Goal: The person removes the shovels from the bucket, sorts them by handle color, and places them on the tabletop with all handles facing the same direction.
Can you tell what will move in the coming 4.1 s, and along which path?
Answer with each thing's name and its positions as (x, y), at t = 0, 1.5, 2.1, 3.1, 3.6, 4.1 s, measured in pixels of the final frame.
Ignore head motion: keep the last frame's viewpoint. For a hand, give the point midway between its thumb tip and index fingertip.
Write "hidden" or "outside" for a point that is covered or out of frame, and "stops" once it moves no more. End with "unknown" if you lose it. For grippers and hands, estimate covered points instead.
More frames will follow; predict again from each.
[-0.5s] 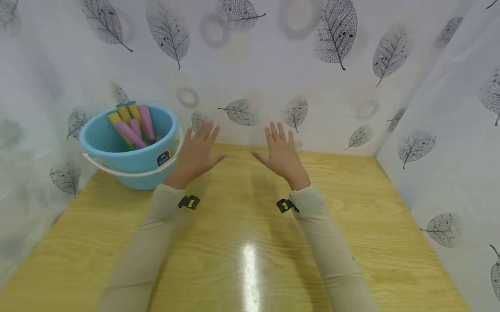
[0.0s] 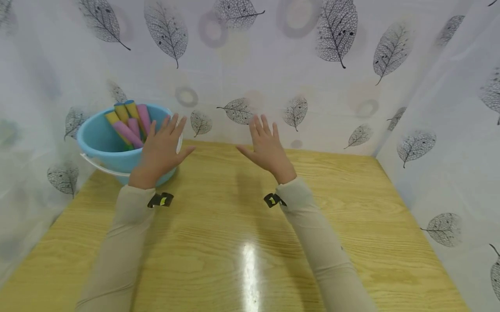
light blue plastic bucket: (130, 145) (130, 145) (133, 145) (134, 145) (141, 147) (156, 148)
left hand: (189, 132) (114, 126) (95, 122) (92, 127) (101, 129) (117, 133)
right hand: (243, 132) (188, 126) (164, 131) (156, 133) (166, 134) unknown

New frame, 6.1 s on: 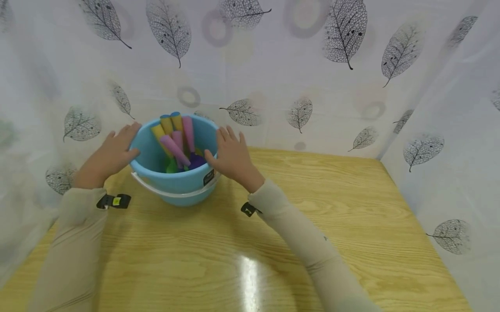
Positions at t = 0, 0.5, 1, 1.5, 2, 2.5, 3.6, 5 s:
light blue plastic bucket: (177, 159) (181, 165) (183, 167) stops
purple shovel with pink handle: (183, 158) (183, 158) (183, 158) (183, 158) (183, 158) (183, 158) (183, 168) (187, 159)
left hand: (139, 135) (145, 138) (150, 139) (153, 140) stops
right hand: (211, 139) (216, 148) (219, 151) (218, 151) (211, 145) (181, 147) (182, 165) (189, 151)

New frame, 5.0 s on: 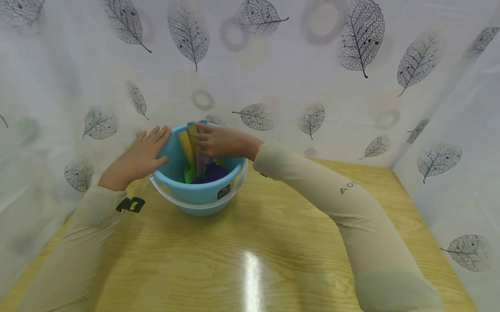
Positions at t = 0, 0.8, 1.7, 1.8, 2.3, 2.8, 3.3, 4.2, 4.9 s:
purple shovel with pink handle: (210, 161) (211, 162) (210, 158) (210, 156) (213, 145) (223, 128) (236, 120) (270, 118) (304, 128)
right hand: (203, 153) (205, 154) (207, 138) (210, 135) (223, 131) (235, 121) (248, 115) (282, 115) (316, 126)

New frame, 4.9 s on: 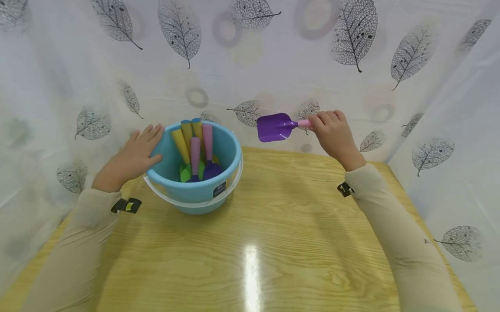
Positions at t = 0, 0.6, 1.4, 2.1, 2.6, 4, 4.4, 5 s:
purple shovel with pink handle: (298, 124) (327, 134) (345, 140) (354, 148) (354, 154) (378, 165) (380, 171) (381, 177)
right hand: (310, 122) (339, 135) (357, 142) (367, 153) (368, 160) (390, 174) (393, 180) (394, 185)

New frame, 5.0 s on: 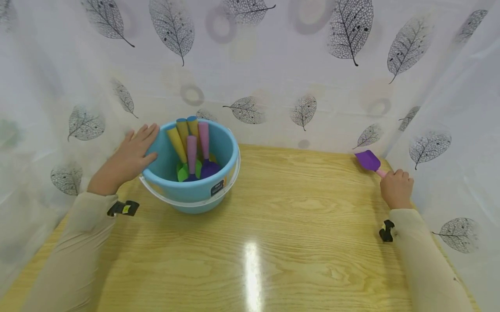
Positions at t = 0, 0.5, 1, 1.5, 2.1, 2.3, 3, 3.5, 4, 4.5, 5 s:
purple shovel with pink handle: (379, 172) (376, 174) (375, 175) (373, 176) (374, 177) (374, 177) (367, 177) stops
right hand: (392, 180) (389, 182) (386, 185) (379, 185) (379, 185) (379, 183) (372, 171) (358, 154) (325, 133) (275, 123) (234, 121)

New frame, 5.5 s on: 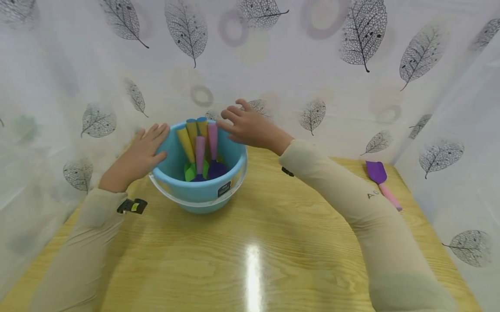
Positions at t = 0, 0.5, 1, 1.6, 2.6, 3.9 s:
right hand: (222, 130) (208, 132) (206, 133) (206, 134) (208, 145) (215, 136)

